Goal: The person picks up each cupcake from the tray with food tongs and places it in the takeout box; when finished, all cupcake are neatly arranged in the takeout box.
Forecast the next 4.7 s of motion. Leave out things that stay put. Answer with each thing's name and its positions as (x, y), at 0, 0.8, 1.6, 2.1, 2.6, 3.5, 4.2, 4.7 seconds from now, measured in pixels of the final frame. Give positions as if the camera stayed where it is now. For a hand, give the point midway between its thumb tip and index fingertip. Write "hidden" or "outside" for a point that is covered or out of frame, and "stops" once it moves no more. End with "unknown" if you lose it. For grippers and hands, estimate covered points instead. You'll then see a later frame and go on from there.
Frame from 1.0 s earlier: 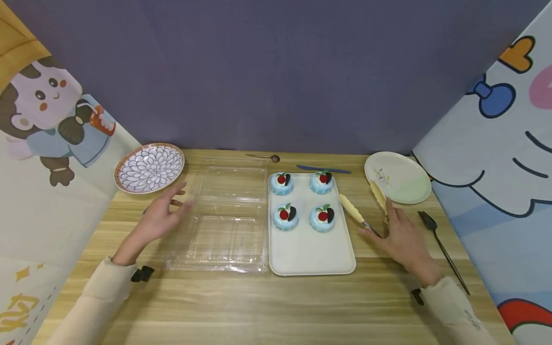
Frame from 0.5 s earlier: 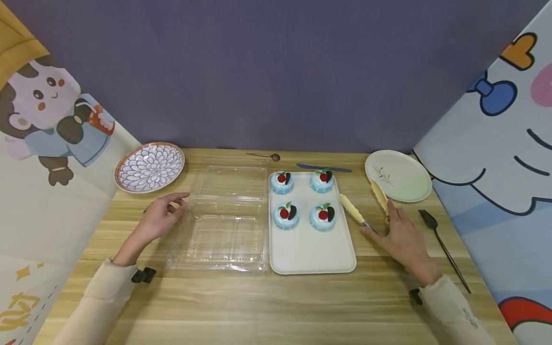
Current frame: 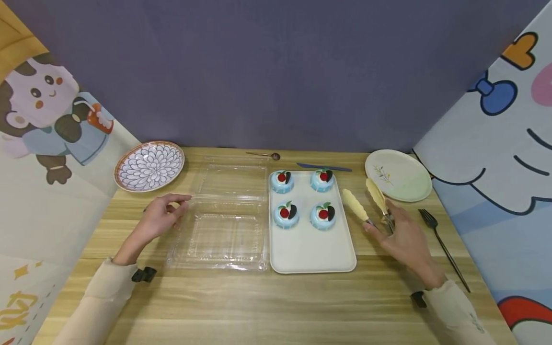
yellow-tipped food tongs: (375, 215) (355, 231) (353, 231) (340, 220) (287, 227) (231, 223) (229, 223) (261, 205)
blue cupcake with cherry: (323, 216) (323, 216) (323, 214) (308, 202) (250, 217) (206, 223) stops
right hand: (381, 213) (360, 229) (355, 228) (341, 220) (285, 227) (231, 223) (229, 223) (261, 203)

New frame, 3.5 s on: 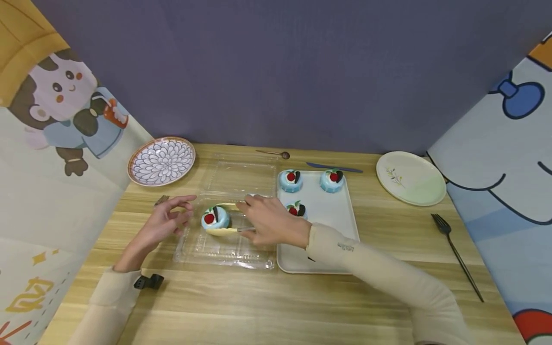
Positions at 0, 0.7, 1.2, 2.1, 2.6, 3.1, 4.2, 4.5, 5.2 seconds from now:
yellow-tipped food tongs: (239, 220) (237, 220) (270, 203) (360, 197) (358, 196) (354, 208) (304, 221) (273, 235) (247, 240)
blue cupcake with cherry: (332, 180) (332, 180) (332, 180) (332, 180) (332, 182) (328, 193) (268, 207) (241, 229) (222, 241)
right hand: (239, 221) (237, 221) (270, 202) (366, 194) (361, 193) (357, 205) (303, 221) (276, 235) (249, 240)

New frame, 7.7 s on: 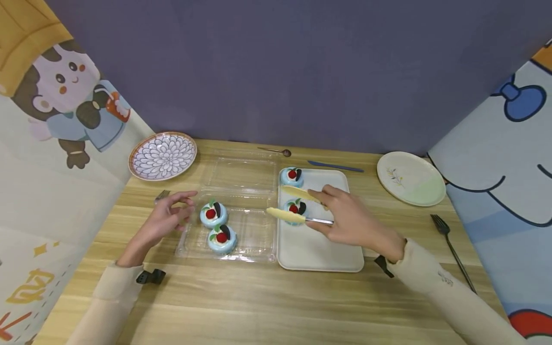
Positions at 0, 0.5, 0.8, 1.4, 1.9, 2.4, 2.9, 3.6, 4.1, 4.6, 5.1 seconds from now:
yellow-tipped food tongs: (307, 211) (331, 221) (325, 223) (323, 223) (326, 228) (325, 215) (287, 215) (265, 216) (265, 216) (268, 216) (304, 187)
blue cupcake with cherry: (295, 211) (295, 211) (294, 212) (296, 213) (298, 217) (296, 201) (256, 207) (240, 216) stops
right hand: (309, 209) (334, 219) (328, 222) (326, 225) (329, 229) (329, 216) (290, 215) (268, 215) (267, 216) (271, 216) (306, 186)

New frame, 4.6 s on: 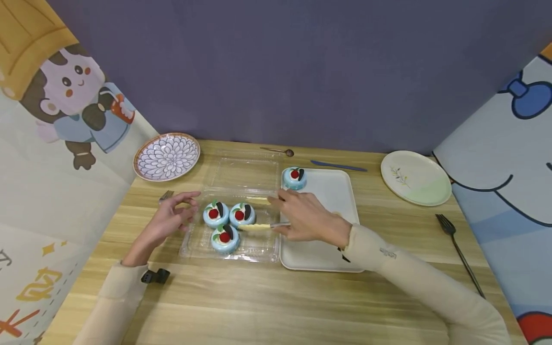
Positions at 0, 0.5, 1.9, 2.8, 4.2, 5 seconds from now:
yellow-tipped food tongs: (270, 216) (306, 187) (325, 194) (322, 198) (278, 235) (292, 221)
blue cupcake with cherry: (294, 178) (294, 178) (301, 185) (291, 185) (255, 240) (255, 240)
right hand: (273, 216) (308, 186) (329, 193) (325, 199) (282, 234) (295, 219)

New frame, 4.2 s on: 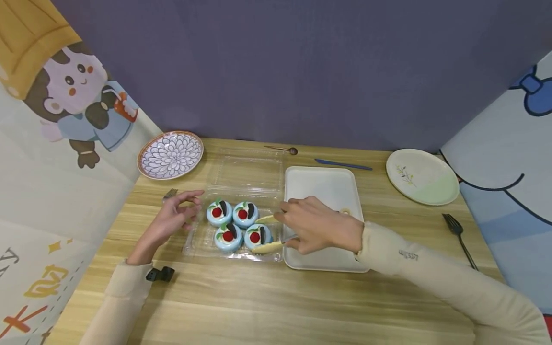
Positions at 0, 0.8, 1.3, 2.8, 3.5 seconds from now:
yellow-tipped food tongs: (281, 234) (296, 221) (366, 201) (391, 212) (393, 213)
right hand: (285, 233) (299, 218) (368, 198) (399, 210) (405, 207)

